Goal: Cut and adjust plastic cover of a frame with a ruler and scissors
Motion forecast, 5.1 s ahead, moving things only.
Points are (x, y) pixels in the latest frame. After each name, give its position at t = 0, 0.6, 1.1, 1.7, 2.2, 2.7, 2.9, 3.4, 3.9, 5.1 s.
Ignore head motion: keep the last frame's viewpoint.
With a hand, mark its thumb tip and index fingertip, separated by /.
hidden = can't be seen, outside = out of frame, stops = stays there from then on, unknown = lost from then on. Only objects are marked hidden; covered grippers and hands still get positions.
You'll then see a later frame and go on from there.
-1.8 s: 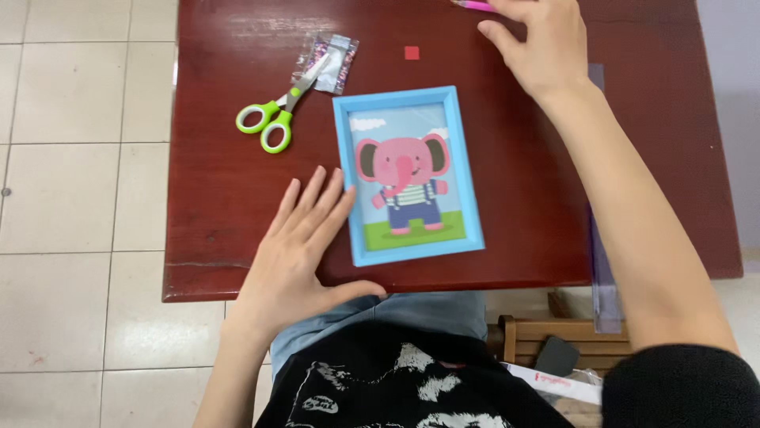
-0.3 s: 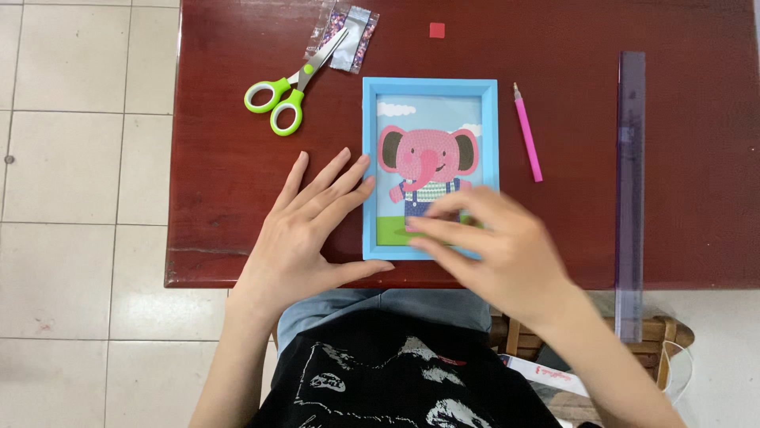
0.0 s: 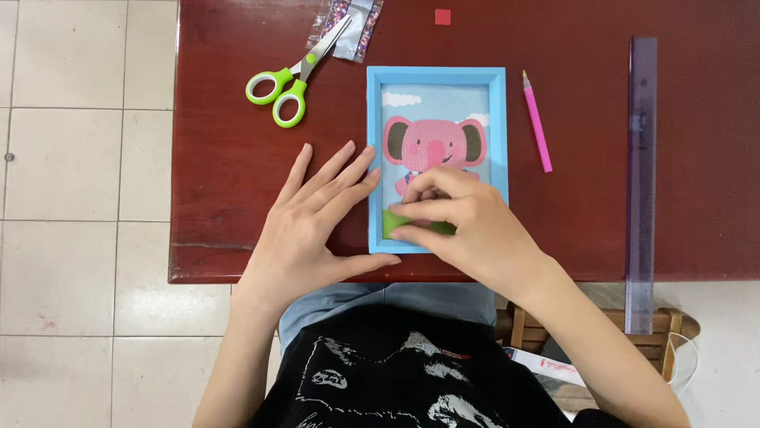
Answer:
right hand: (396, 235)/(388, 215) (396, 235)/(388, 216) (397, 226)/(390, 222) (386, 237)/(400, 226) (390, 229)/(387, 223) (393, 212)/(404, 226) (396, 217)/(397, 221) (403, 216)/(404, 221) (394, 223)/(397, 226) (404, 241)/(385, 229)

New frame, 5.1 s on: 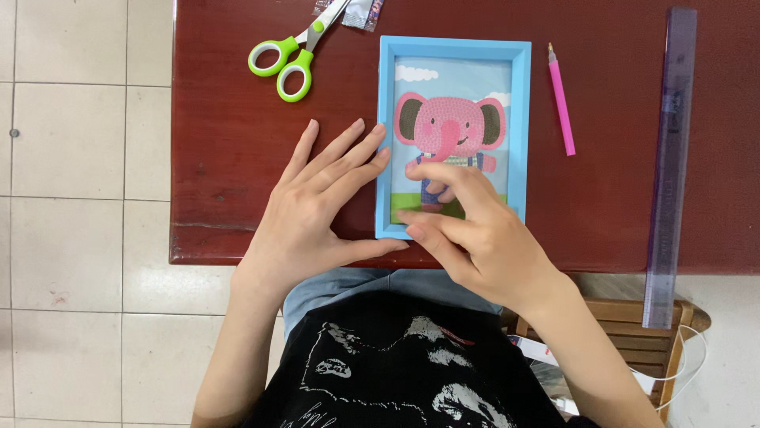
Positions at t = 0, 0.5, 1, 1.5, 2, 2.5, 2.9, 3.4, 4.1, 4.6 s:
left hand: (405, 241)/(391, 153) (407, 241)/(391, 153) (406, 241)/(391, 153) (408, 242)/(391, 158) (397, 230)/(403, 177) (394, 208)/(391, 210) (390, 220)/(392, 224) (396, 219)/(395, 218) (400, 215)/(410, 211) (396, 199)/(413, 200)
right hand: (414, 226)/(393, 214) (410, 223)/(400, 215) (407, 222)/(394, 207) (411, 204)/(417, 211) (411, 209)/(410, 211) (446, 175)/(422, 173) (446, 170)/(427, 166) (489, 154)/(470, 149) (519, 215)/(507, 209) (480, 236)/(487, 221)

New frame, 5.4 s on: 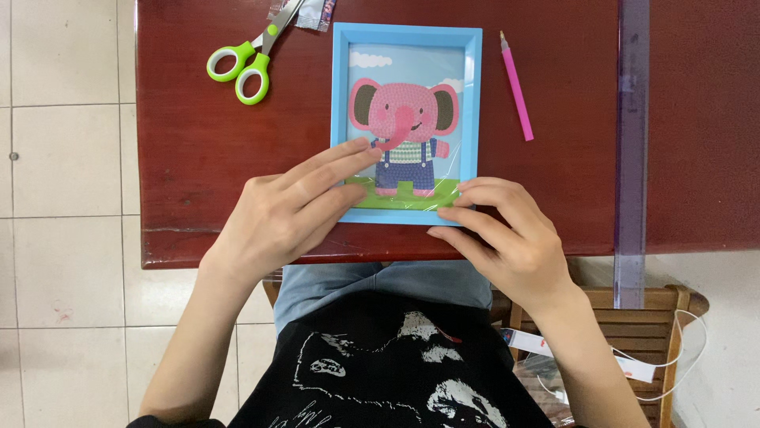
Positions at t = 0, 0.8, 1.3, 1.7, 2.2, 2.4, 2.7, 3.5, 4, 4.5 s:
left hand: (356, 185)/(362, 193) (335, 181)/(356, 194) (348, 174)/(346, 183) (351, 174)/(346, 181) (352, 175)/(344, 184) (352, 177)/(347, 183) (352, 181)/(348, 184) (329, 172)/(348, 177) (366, 198)/(360, 172) (349, 168)/(355, 168)
right hand: (433, 225)/(445, 214) (382, 195)/(398, 204) (376, 196)/(398, 179) (402, 201)/(409, 171) (433, 185)/(446, 194) (432, 177)/(436, 166) (441, 188)/(438, 186) (469, 186)/(468, 184) (441, 188)/(449, 180) (450, 173)/(453, 172)

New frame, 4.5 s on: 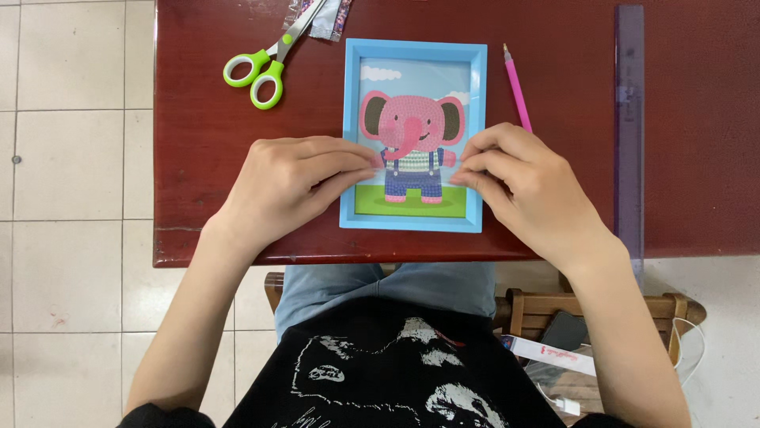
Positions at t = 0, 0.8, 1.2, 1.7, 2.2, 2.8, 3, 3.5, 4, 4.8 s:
green-handled scissors: (283, 42) (283, 42) (279, 54) (274, 82) (356, 269) (558, 202) (559, 200) (567, 196) (536, 198) (495, 183)
left hand: (363, 170)/(368, 170) (297, 122)/(286, 80) (285, 106)/(240, 76) (247, 120)/(258, 114) (380, 272)/(352, 292) (460, 189)/(449, 162) (457, 166)/(433, 160) (446, 162)/(429, 172) (460, 156)/(428, 161) (461, 156)/(436, 155)
right hand: (459, 177)/(461, 176) (467, 203)/(468, 140) (520, 185)/(536, 151) (546, 194)/(550, 178) (398, 279)/(400, 263) (589, 239)/(595, 225) (592, 231)/(597, 214) (602, 232)/(607, 215) (567, 243)/(580, 198) (542, 213)/(543, 184)

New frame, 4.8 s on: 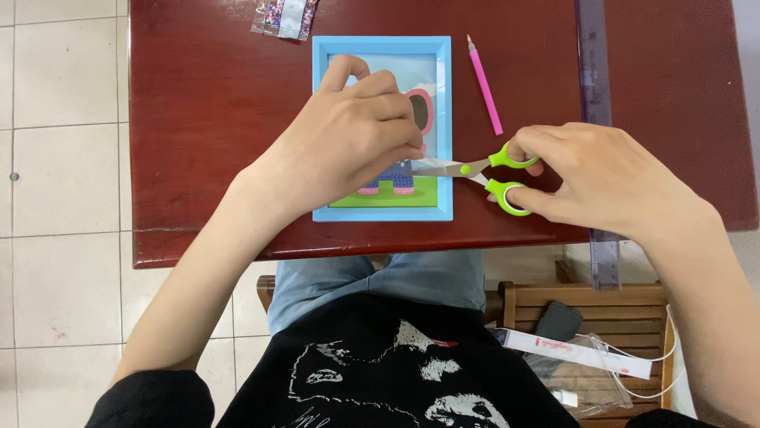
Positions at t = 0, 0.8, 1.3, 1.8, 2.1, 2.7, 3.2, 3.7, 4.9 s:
green-handled scissors: (468, 170) (462, 180) (469, 174) (474, 178) (468, 176) (460, 177) (461, 183) (461, 180) (496, 185)
left hand: (425, 141)/(401, 141) (425, 148)/(409, 152) (413, 144)/(399, 143) (419, 159)/(415, 162) (434, 141)/(426, 154) (447, 157)/(431, 168) (443, 159)/(429, 169) (435, 161)/(429, 170) (437, 153)/(427, 156)
right hand: (514, 196)/(516, 168) (503, 210)/(512, 178) (498, 208)/(509, 171) (505, 215)/(523, 177) (496, 210)/(513, 173) (504, 197)/(517, 180) (501, 208)/(511, 181) (490, 212)/(508, 175) (522, 228)/(551, 201)

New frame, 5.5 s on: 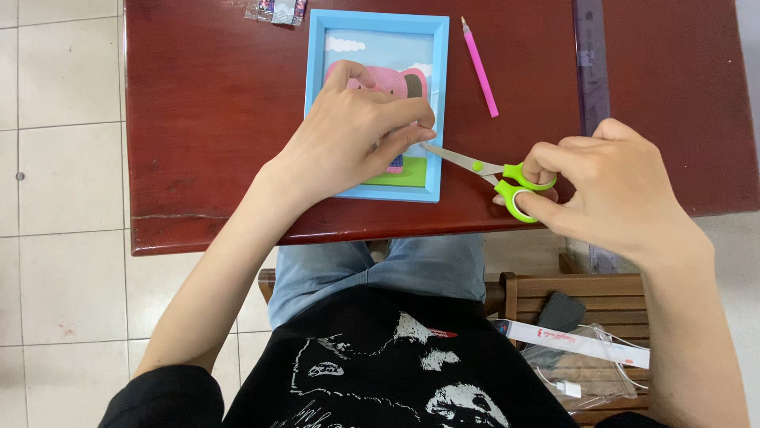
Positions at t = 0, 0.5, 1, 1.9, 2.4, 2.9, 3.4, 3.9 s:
blue frame with elephant picture: (375, 106) (375, 106) (366, 104) (366, 103) (363, 104) (357, 102) (359, 102) (368, 106)
green-handled scissors: (481, 168) (473, 168) (437, 159) (432, 151) (425, 156) (420, 155) (457, 153) (408, 152)
clear plastic cover film: (387, 114) (381, 115) (375, 115) (375, 114) (363, 112) (357, 111) (359, 110) (366, 113)
left hand: (428, 125)/(416, 133) (425, 132)/(414, 140) (419, 139)/(409, 146) (422, 127)/(408, 134) (358, 148)/(350, 125) (358, 135)/(345, 132) (354, 126)/(345, 124) (374, 145)/(366, 150)
right hand: (525, 193)/(544, 190) (508, 202)/(531, 184) (474, 187)/(498, 168) (466, 187)/(490, 159) (467, 180)/(481, 166) (458, 185)/(478, 162) (492, 193)/(521, 170) (448, 183)/(467, 154)

